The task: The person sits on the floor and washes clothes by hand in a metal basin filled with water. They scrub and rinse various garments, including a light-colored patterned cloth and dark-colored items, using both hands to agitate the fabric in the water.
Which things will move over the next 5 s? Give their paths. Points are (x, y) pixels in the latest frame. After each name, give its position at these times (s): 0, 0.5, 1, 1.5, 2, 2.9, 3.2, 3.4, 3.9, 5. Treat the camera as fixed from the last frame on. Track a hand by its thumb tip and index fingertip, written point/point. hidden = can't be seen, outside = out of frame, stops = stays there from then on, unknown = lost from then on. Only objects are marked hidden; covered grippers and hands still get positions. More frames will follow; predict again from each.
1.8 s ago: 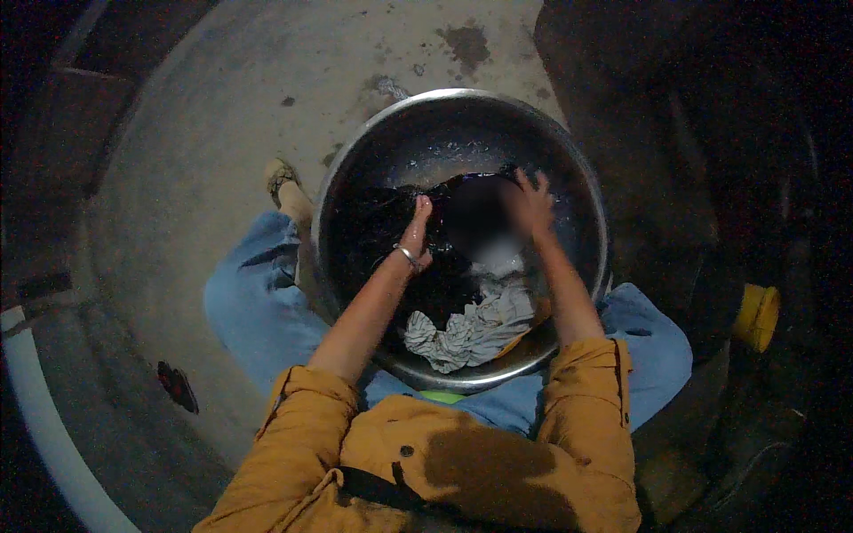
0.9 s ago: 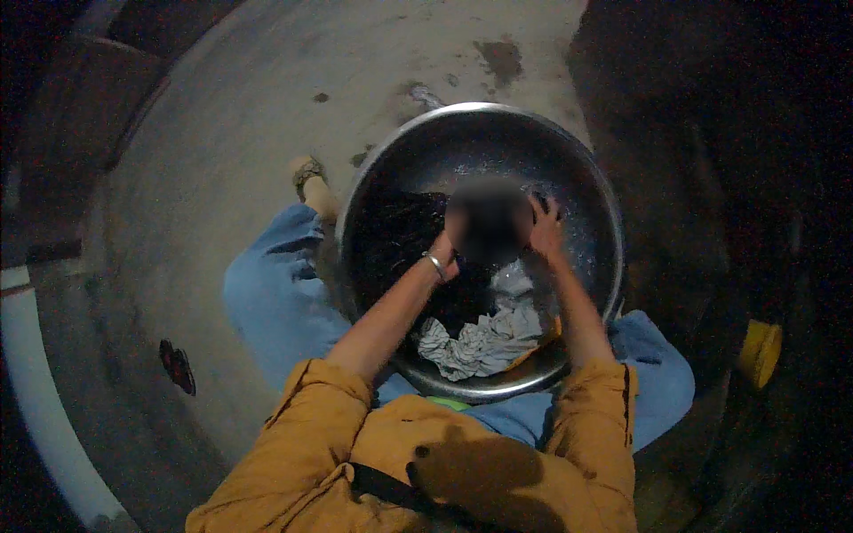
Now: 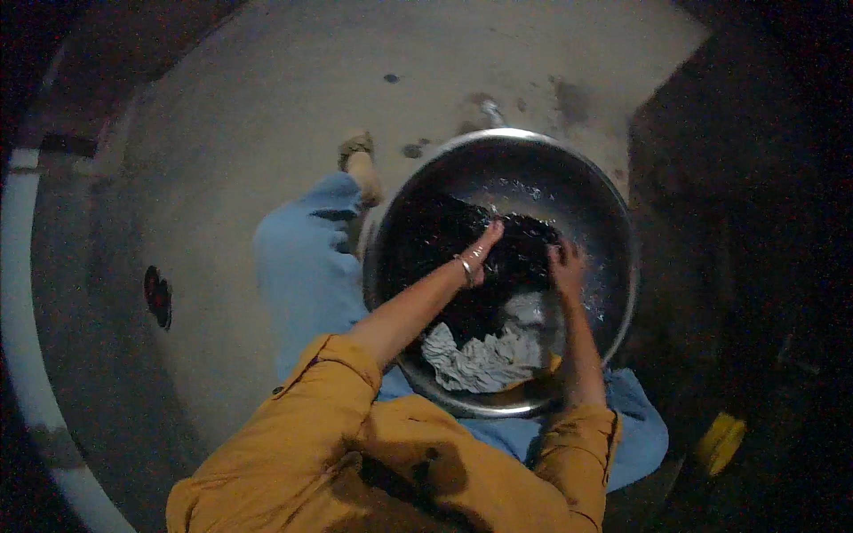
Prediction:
black wet garment: (493, 260) (464, 266) (486, 281) (533, 272) (495, 274) (496, 269) (457, 283) (455, 290) (480, 277) (457, 284)
left hand: (498, 223)/(503, 240) (505, 252)/(516, 256) (512, 261)/(517, 234) (504, 230)/(511, 237) (482, 258)/(485, 232) (488, 226)/(492, 234) (473, 209)/(490, 225) (477, 226)/(486, 235) (498, 224)/(499, 234) (463, 227)/(481, 231)
right hand: (553, 250)/(564, 241) (506, 251)/(511, 251) (514, 283)/(515, 257) (640, 252)/(628, 231) (555, 259)/(554, 258) (576, 248)/(596, 251) (467, 261)/(478, 245) (454, 266)/(462, 253) (516, 253)/(529, 241) (448, 268)/(460, 258)

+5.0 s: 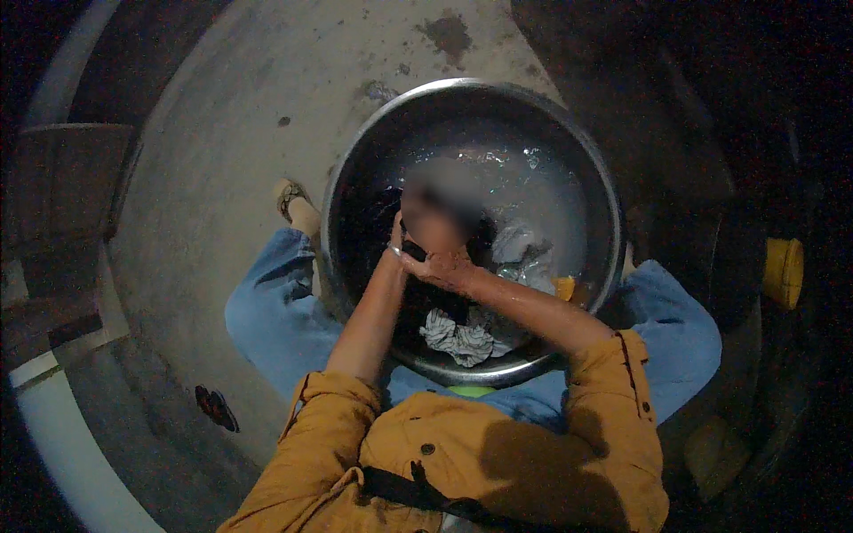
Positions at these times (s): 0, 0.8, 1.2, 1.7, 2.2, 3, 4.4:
black wet garment: (426, 260) (455, 244) (479, 238) (469, 232) (445, 260) (453, 253) (440, 226)
left hand: (406, 205)/(427, 198) (413, 153)/(428, 156) (456, 200)/(464, 196) (449, 197)/(453, 179) (428, 196)/(442, 193) (442, 193)/(458, 197) (390, 199)/(393, 170)
right hand: (404, 252)/(410, 237) (481, 227)/(476, 209) (550, 182)/(545, 169) (517, 173)/(516, 166) (429, 206)/(430, 203) (449, 188)/(457, 182) (482, 151)/(489, 149)

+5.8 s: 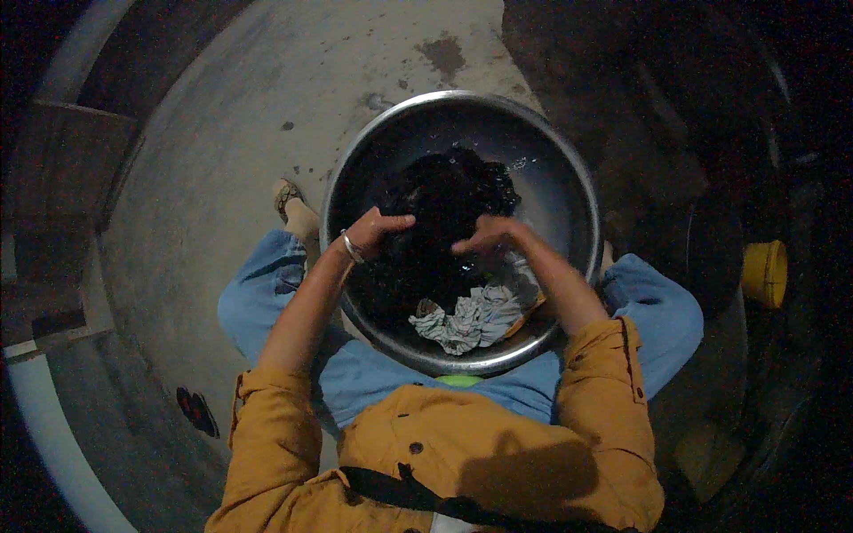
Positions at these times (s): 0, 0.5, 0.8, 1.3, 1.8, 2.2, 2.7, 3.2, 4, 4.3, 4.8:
black wet garment: (437, 220) (402, 205) (424, 222) (422, 234) (390, 229) (438, 245) (450, 235) (435, 263) (434, 262) (428, 246) (440, 239)
left hand: (414, 220)/(419, 216) (334, 202)/(350, 191) (396, 247)/(382, 186) (394, 227)/(395, 194) (306, 296)/(321, 288) (422, 200)/(423, 205) (435, 194)/(425, 173) (413, 187)/(426, 188) (402, 186)/(416, 185) (406, 206)/(387, 178) (428, 198)/(422, 179)
right hand: (465, 246)/(472, 228) (485, 147)/(474, 134) (444, 185)/(426, 174) (461, 236)/(453, 207) (500, 157)/(489, 153) (504, 174)/(516, 158) (482, 181)/(494, 165) (424, 193)/(432, 190) (414, 194)/(424, 199) (438, 169)/(453, 172) (469, 161)/(486, 129)

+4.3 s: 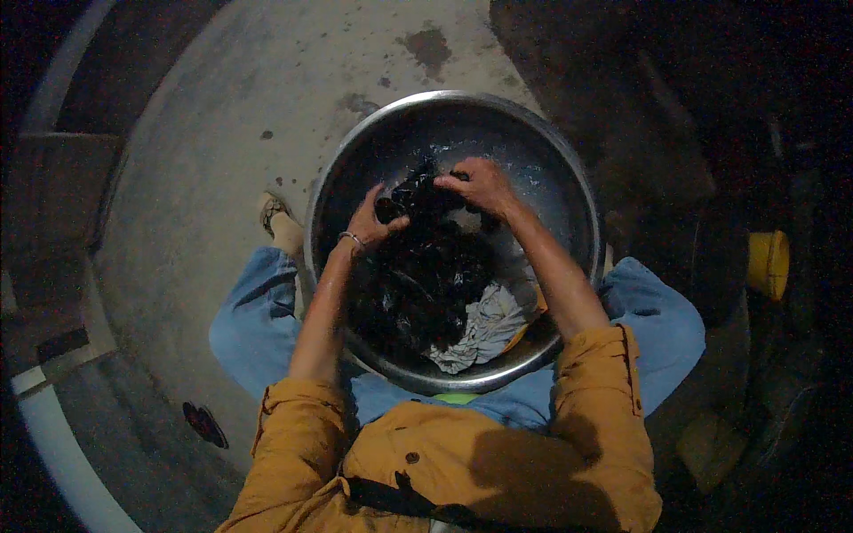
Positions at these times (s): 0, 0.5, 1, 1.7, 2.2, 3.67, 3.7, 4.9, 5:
black wet garment: (426, 260) (439, 253) (433, 246) (450, 257) (427, 270) (437, 238) (439, 238) (433, 240) (433, 246)
left hand: (406, 216)/(387, 183) (431, 210)/(424, 189) (388, 225)/(393, 193) (437, 199)/(437, 197) (383, 192)/(409, 196) (397, 194)/(424, 197) (397, 195)/(422, 197) (392, 194)/(416, 191) (408, 188)/(430, 190)
right hand: (443, 180)/(458, 182) (476, 170)/(495, 137) (511, 161)/(523, 142) (456, 176)/(460, 164) (404, 220)/(411, 216) (468, 187)/(472, 166) (460, 199)/(462, 177) (376, 235)/(379, 226) (404, 174)/(411, 172)

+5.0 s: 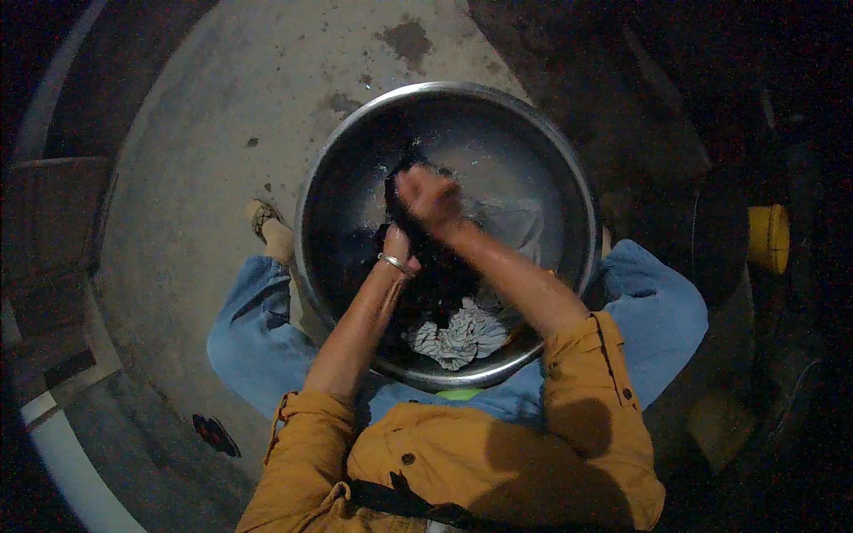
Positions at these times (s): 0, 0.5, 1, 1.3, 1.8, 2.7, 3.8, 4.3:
black wet garment: (429, 253) (427, 253) (446, 246) (426, 248) (438, 249) (418, 234) (399, 236) (409, 254)
left hand: (402, 196)/(424, 196) (385, 195)/(412, 193) (439, 221)/(440, 205) (397, 214)/(405, 203) (413, 204)/(420, 194) (360, 241)/(355, 230) (363, 223)/(364, 199) (397, 246)/(391, 219)
right hand: (398, 186)/(404, 182) (423, 218)/(425, 206) (443, 170)/(449, 163) (423, 207)/(429, 196) (415, 166)/(421, 162) (452, 188)/(458, 177) (434, 226)/(434, 219) (417, 244)/(414, 224)

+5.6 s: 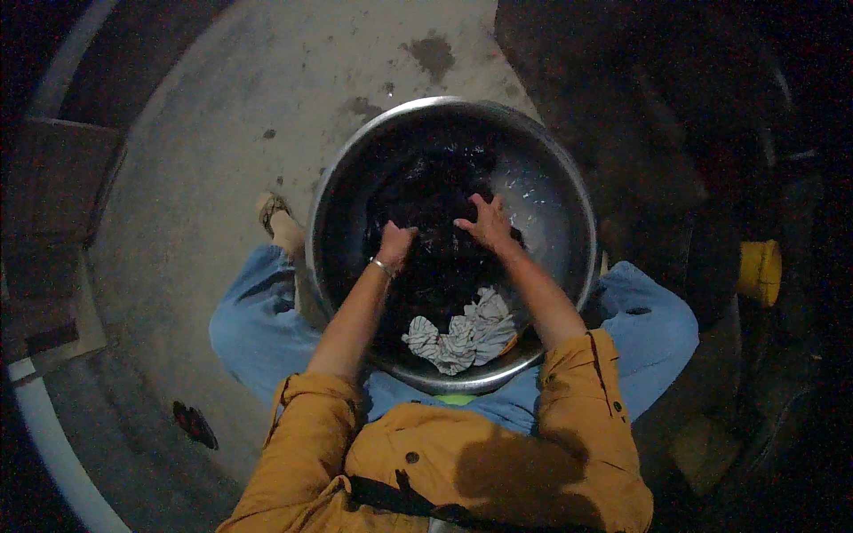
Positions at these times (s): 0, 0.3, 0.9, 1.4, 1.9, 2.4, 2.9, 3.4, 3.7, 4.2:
black wet garment: (433, 224) (435, 229) (443, 227) (422, 217) (441, 221) (415, 226) (433, 226) (424, 243) (425, 236) (461, 194)
left hand: (416, 218)/(415, 220) (401, 210)/(414, 212) (412, 188)/(425, 186) (375, 192)/(405, 195) (389, 200)/(414, 205) (383, 214)/(403, 217) (401, 207)/(424, 212) (398, 203)/(417, 204) (409, 181)/(404, 169) (413, 210)/(432, 229)
right hand: (465, 216)/(481, 203) (459, 208)/(479, 200) (464, 176)/(474, 179) (385, 247)/(393, 237) (489, 179)/(501, 170) (384, 247)/(387, 240) (469, 201)/(482, 188) (414, 207)/(419, 204) (444, 189)/(422, 204) (517, 159)/(460, 150)

